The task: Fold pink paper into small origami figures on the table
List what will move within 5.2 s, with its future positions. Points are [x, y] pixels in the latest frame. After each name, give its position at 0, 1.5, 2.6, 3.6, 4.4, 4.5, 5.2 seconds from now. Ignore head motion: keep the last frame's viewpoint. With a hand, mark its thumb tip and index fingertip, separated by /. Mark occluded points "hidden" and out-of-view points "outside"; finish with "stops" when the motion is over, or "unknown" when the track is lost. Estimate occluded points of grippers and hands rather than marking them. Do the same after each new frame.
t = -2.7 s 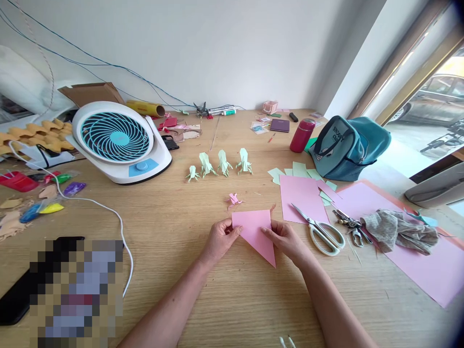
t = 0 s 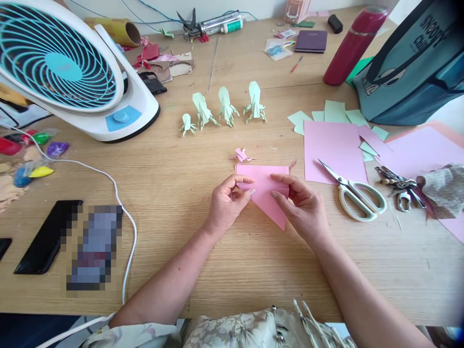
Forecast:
folded pink paper: [267, 189] [274, 180] [285, 194] [277, 202] [276, 197] [277, 195] [270, 201]
left hand: [253, 191]/[252, 183] [243, 182]/[245, 176] [276, 203]/[286, 184] [265, 202]/[278, 193] [262, 202]/[262, 184] [260, 201]/[262, 184] [250, 188]/[254, 186]
right hand: [273, 193]/[271, 178] [289, 192]/[289, 179] [287, 197]/[290, 185] [282, 197]/[279, 191] [296, 184]/[293, 186] [298, 183]/[296, 186] [282, 196]/[281, 192]

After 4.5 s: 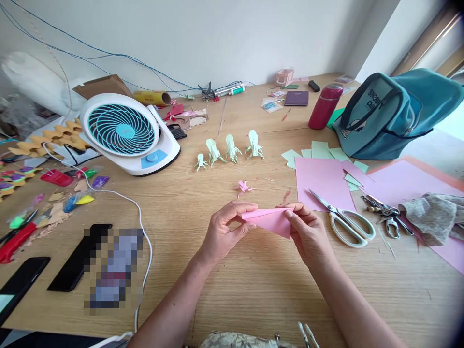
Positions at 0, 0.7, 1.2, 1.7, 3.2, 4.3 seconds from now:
folded pink paper: [270, 220] [264, 225] [264, 233] [265, 232] [268, 239] [269, 242]
left hand: [256, 225]/[257, 210] [248, 214]/[251, 212] [255, 222]/[259, 221] [254, 220]/[257, 222] [263, 225]/[264, 230] [263, 226]/[263, 233]
right hand: [286, 210]/[286, 213] [274, 221]/[273, 218] [267, 229]/[265, 230] [268, 231]/[267, 231] [270, 231]/[268, 233] [268, 231]/[268, 238]

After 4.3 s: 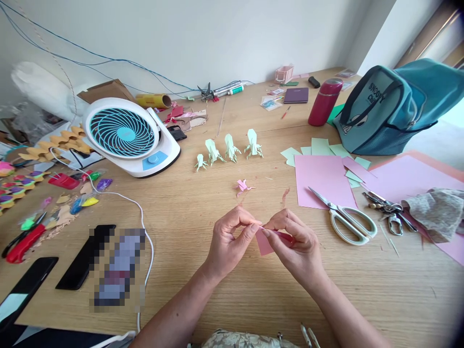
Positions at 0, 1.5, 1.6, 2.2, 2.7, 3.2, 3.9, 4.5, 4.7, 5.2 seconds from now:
folded pink paper: [265, 241] [259, 233] [258, 233] [258, 232] [254, 229] [254, 227] [249, 223] [246, 221] [245, 221] [242, 218]
left hand: [259, 224]/[260, 231] [258, 223]/[257, 229] [256, 221]/[254, 227] [258, 224]/[254, 228] [260, 221]/[257, 226] [259, 221]/[257, 228] [258, 220]/[253, 228] [257, 219]/[253, 228] [258, 221]/[254, 230] [253, 216]/[253, 224]
right hand: [265, 230]/[264, 236] [265, 228]/[265, 234] [266, 227]/[265, 232] [267, 227]/[267, 236] [266, 226]/[266, 231] [267, 225]/[265, 231] [268, 225]/[264, 230] [264, 227]/[262, 230] [266, 227]/[264, 232] [261, 228]/[259, 227]

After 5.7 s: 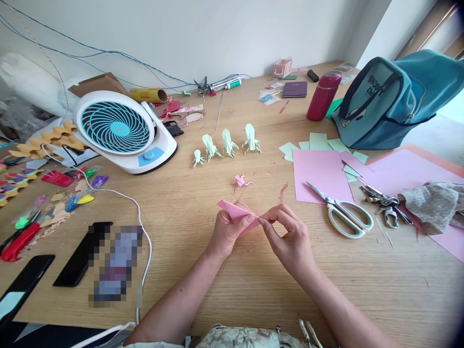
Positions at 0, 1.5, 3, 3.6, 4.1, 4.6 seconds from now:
folded pink paper: [240, 215] [240, 223] [252, 244] [246, 236] [238, 230] [237, 227]
left hand: [256, 214]/[252, 222] [248, 209]/[241, 214] [255, 213]/[252, 221] [243, 204]/[242, 214] [235, 198]/[235, 205] [230, 195]/[230, 202]
right hand: [263, 220]/[265, 229] [258, 221]/[261, 231] [255, 222]/[256, 228] [256, 224]/[258, 233] [252, 226]/[263, 238] [259, 217]/[263, 230]

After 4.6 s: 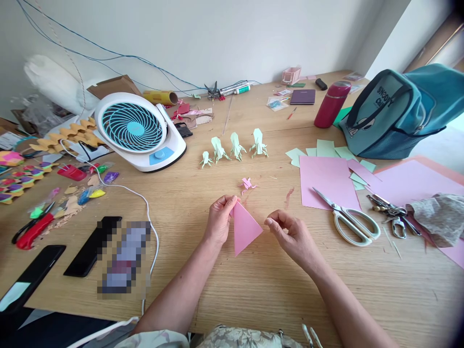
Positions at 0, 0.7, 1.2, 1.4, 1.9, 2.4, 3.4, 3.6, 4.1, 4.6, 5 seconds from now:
folded pink paper: [244, 228] [250, 230] [255, 230] [260, 242] [270, 237] [283, 230] [257, 230] [253, 225] [248, 217] [244, 200] [242, 200]
white-handled scissors: [346, 216] [346, 216] [346, 216] [346, 216] [346, 216] [346, 216] [346, 216] [338, 210] [321, 224] [272, 239] [269, 245]
left hand: [239, 197]/[238, 203] [252, 206]/[248, 215] [258, 210]/[255, 218] [270, 222]/[270, 226] [274, 226]/[269, 233] [279, 235]/[279, 231] [263, 219]/[264, 218] [258, 213]/[259, 212] [246, 200]/[248, 200] [237, 187]/[243, 185] [235, 187]/[241, 186]
right hand: [266, 219]/[270, 232] [261, 224]/[267, 237] [264, 219]/[265, 226] [266, 215]/[268, 224] [277, 208]/[281, 220] [290, 201]/[292, 215] [341, 216]/[340, 210] [342, 221]/[343, 217] [318, 227]/[315, 221] [277, 240]/[261, 245] [274, 249]/[264, 259]

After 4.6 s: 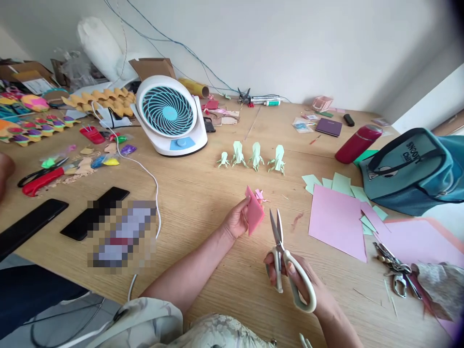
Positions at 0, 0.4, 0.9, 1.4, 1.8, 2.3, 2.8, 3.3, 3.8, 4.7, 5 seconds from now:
left hand: [251, 197]/[257, 196] [249, 196]/[255, 197] [249, 197]/[254, 197] [250, 197]/[257, 197] [261, 209]/[263, 196] [266, 217]/[267, 214] [265, 218]/[264, 216] [265, 217]/[264, 215] [263, 216]/[263, 216] [268, 223]/[269, 219] [264, 215]/[265, 216]
right hand: [287, 263]/[265, 262] [281, 271]/[264, 277] [283, 271]/[268, 280] [284, 267]/[270, 280] [284, 264]/[271, 275] [286, 262]/[270, 269] [286, 263]/[271, 272] [287, 262]/[275, 276] [285, 261]/[276, 278] [284, 258]/[273, 275] [283, 259]/[273, 274]

